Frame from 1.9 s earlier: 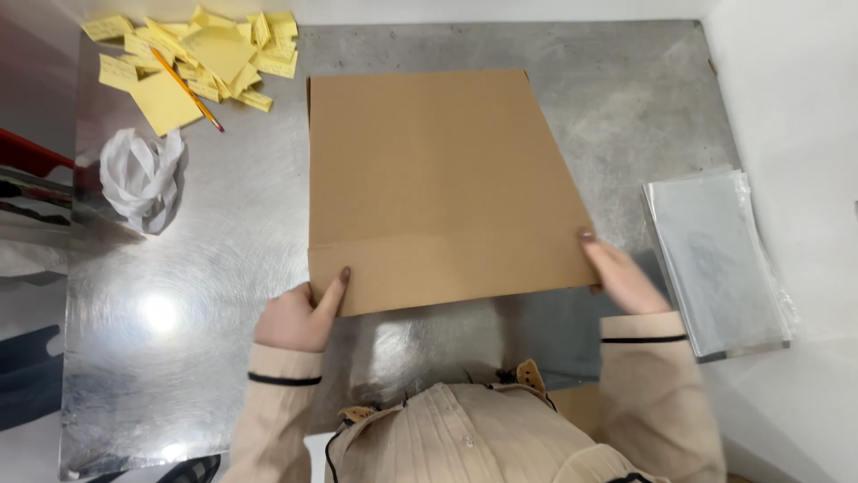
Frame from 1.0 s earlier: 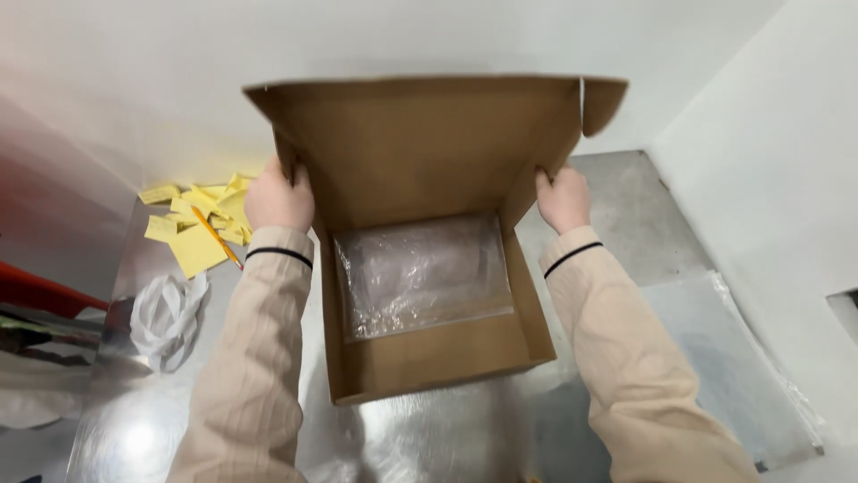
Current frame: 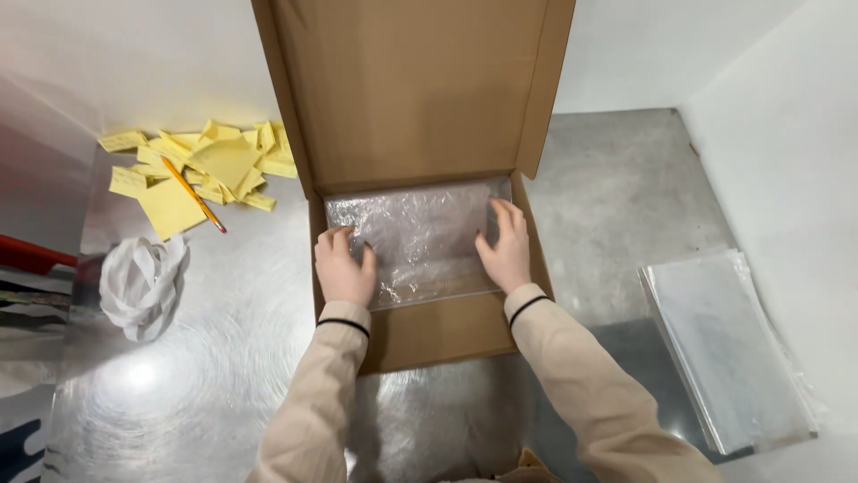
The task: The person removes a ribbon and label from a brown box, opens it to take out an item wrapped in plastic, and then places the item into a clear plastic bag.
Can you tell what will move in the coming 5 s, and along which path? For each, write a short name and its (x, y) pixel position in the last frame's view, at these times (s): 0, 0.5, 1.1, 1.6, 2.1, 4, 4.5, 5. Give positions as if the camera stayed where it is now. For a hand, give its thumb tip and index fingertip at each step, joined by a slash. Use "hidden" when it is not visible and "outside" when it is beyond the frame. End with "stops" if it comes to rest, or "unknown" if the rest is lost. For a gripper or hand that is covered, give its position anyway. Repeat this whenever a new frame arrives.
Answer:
brown cardboard box: (416, 185) (416, 185) (416, 185) (416, 185) (416, 185) (447, 261) (432, 308) (419, 295)
clear plastic bag with folded brown garment: (421, 241) (418, 238) (409, 285) (183, 442) outside (160, 482) stops
left hand: (366, 247)/(353, 231) (362, 236)/(346, 239) (324, 316)/(319, 316) outside outside (301, 239)/(302, 248) (326, 416)/(244, 390) (309, 451)/(335, 390)
right hand: (480, 235)/(491, 202) (466, 219)/(476, 212) (462, 234)/(472, 231) (171, 358)/(171, 347) (166, 377)/(152, 323) (536, 223)/(546, 203) (575, 358)/(625, 307) (572, 390)/(549, 343)

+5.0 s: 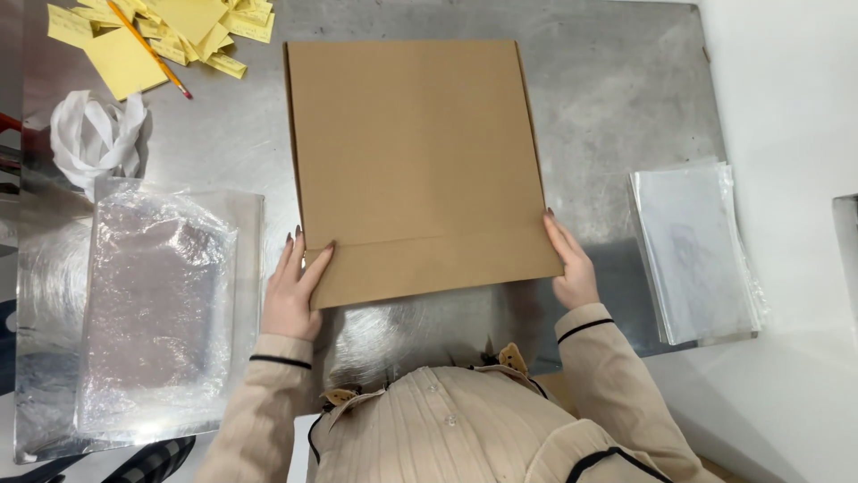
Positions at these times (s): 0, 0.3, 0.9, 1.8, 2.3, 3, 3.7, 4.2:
brown cardboard box: (418, 168) (419, 161) (450, 57) outside outside (447, 35) (427, 126) (437, 118)
left hand: (305, 303)/(331, 246) (313, 290)/(333, 241) outside outside outside (286, 54)/outside (362, 208)/(321, 167) (378, 197)/(347, 158)
right hand: (562, 264)/(547, 215) (554, 258)/(541, 212) (680, 34)/outside outside outside (599, 57)/outside (517, 176)/(543, 146) (459, 171)/(479, 139)

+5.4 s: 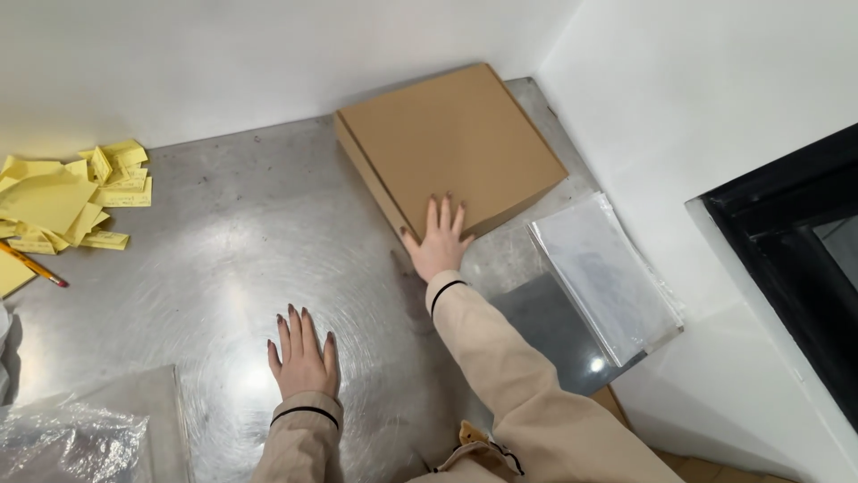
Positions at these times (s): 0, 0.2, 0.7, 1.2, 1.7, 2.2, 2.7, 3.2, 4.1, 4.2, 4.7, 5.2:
brown cardboard box: (449, 150) (476, 145) (512, 131) (505, 140) (465, 182) stops
clear plastic bag with folded brown garment: (74, 443) (74, 443) (74, 443) (74, 443) outside outside outside outside (303, 357) (324, 344) (311, 347) (318, 342)
left hand: (328, 338)/(304, 311) (327, 338)/(304, 311) (328, 339)/(309, 312) (318, 339)/(298, 318) outside outside outside outside (197, 463)/(205, 465) (229, 437)/(241, 441) (243, 421)/(243, 426) (257, 416)/(255, 415)
right hand: (402, 228)/(432, 198) (424, 209)/(456, 183) (463, 183)/(496, 161) (459, 198)/(485, 169) (279, 415)/(257, 394) (257, 465)/(242, 461) outside outside (396, 258)/(395, 261) (419, 245)/(418, 248) (358, 297)/(357, 283) (254, 399)/(259, 396)

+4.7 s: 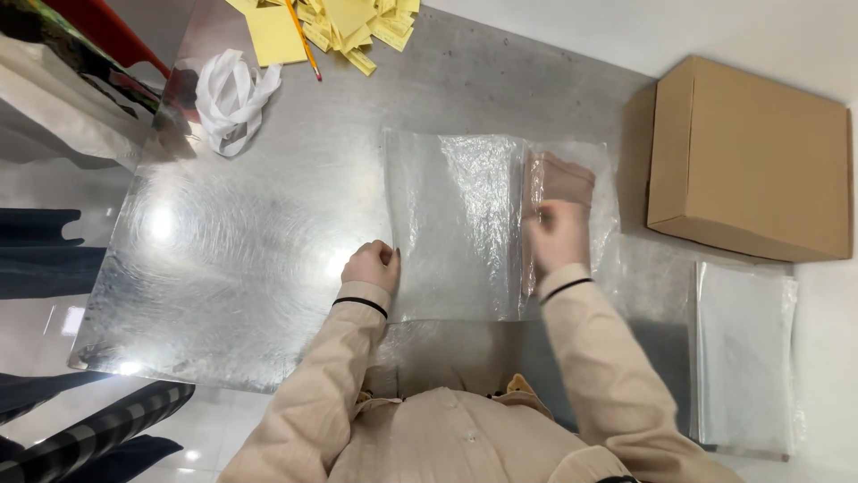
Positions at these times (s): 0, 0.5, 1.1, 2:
right hand: (532, 218)/(539, 206) (406, 244)/(408, 244) (414, 246)/(407, 250) (418, 248)/(408, 250)

